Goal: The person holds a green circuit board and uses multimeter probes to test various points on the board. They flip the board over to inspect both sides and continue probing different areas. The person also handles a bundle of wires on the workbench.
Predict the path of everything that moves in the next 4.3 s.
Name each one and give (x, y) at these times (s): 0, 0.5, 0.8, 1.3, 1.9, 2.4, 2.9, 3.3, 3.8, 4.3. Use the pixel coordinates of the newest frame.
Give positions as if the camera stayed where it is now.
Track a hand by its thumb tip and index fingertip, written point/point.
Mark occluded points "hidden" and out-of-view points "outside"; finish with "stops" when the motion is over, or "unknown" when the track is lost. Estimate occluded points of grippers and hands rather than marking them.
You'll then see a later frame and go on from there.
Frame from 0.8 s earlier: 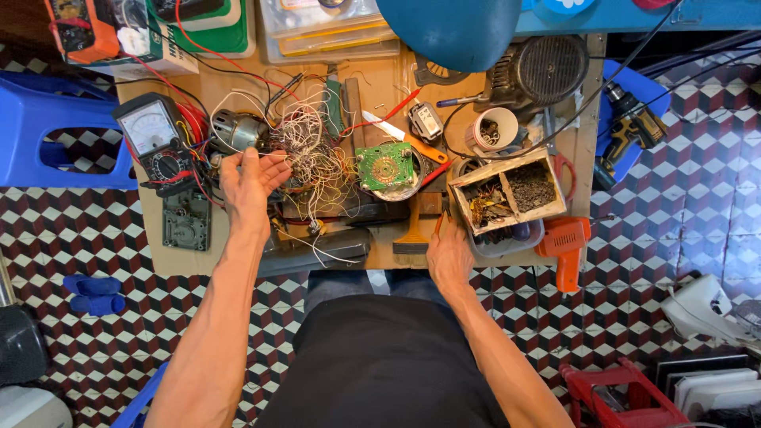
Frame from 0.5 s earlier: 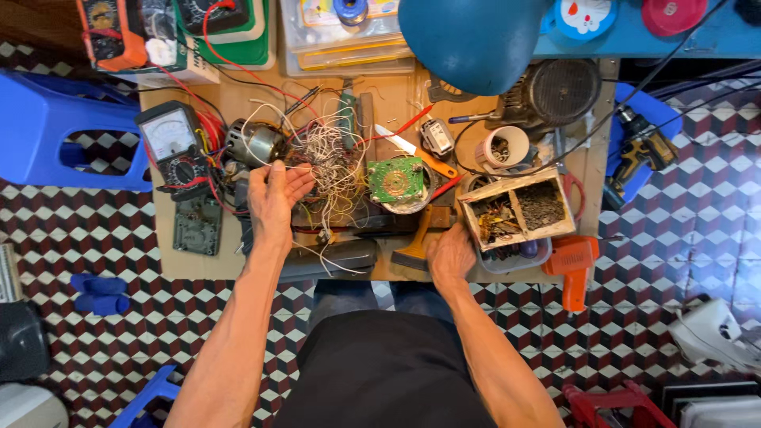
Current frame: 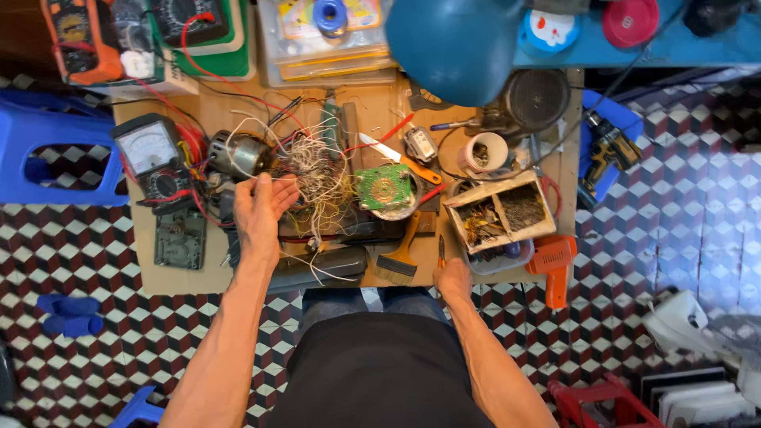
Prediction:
orange-handled wire cutters: (445, 246) (433, 250) (337, 206) (310, 203) (309, 201) (308, 200) (305, 198) (310, 198) (306, 196) (302, 193)
tangled bundle of wires: (316, 172) (317, 164) (313, 154) (309, 153) (306, 154) (305, 154) (303, 152) (303, 152) (297, 151) (294, 149)
left hand: (261, 173)/(267, 173) (269, 163)/(279, 166) (283, 164)/(289, 166) (282, 167)/(285, 170) (275, 168)/(283, 171) (273, 169)/(281, 172) (272, 168)/(281, 172) (267, 168)/(276, 174) (253, 162)/(263, 164) (251, 155)/(259, 160)
right hand: (435, 264)/(443, 264) (428, 261)/(444, 281) (322, 222)/(320, 233) (304, 196)/(306, 212) (300, 193)/(308, 214) (300, 193)/(310, 212) (297, 191)/(308, 213) (299, 193)/(312, 213) (293, 188)/(309, 215) (289, 185)/(297, 209)

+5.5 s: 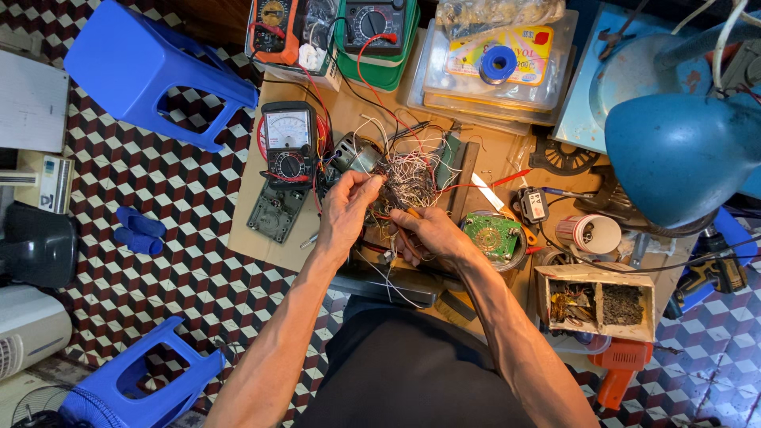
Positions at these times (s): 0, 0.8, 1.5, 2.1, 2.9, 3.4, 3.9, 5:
orange-handled wire cutters: (405, 221) (408, 243) (545, 273) (507, 305) (542, 293) (549, 286) (557, 284) (437, 279)
short piece of thin wire: hidden hidden (471, 270) (452, 290) (466, 262) (470, 255) (473, 254) (443, 232)
left hand: (376, 181)/(377, 184) (369, 180)/(372, 181) (453, 264)/(458, 262) (430, 314)/(437, 289) (433, 253)/(434, 245) (433, 248)/(434, 241) (434, 247)/(433, 240) (419, 230)/(427, 230)
right hand: (394, 210)/(395, 232) (399, 245)/(411, 262) (491, 280)/(501, 267) (460, 299)/(477, 294) (502, 279)/(518, 274) (515, 272)/(527, 267) (521, 271)/(533, 265) (428, 284)/(422, 310)

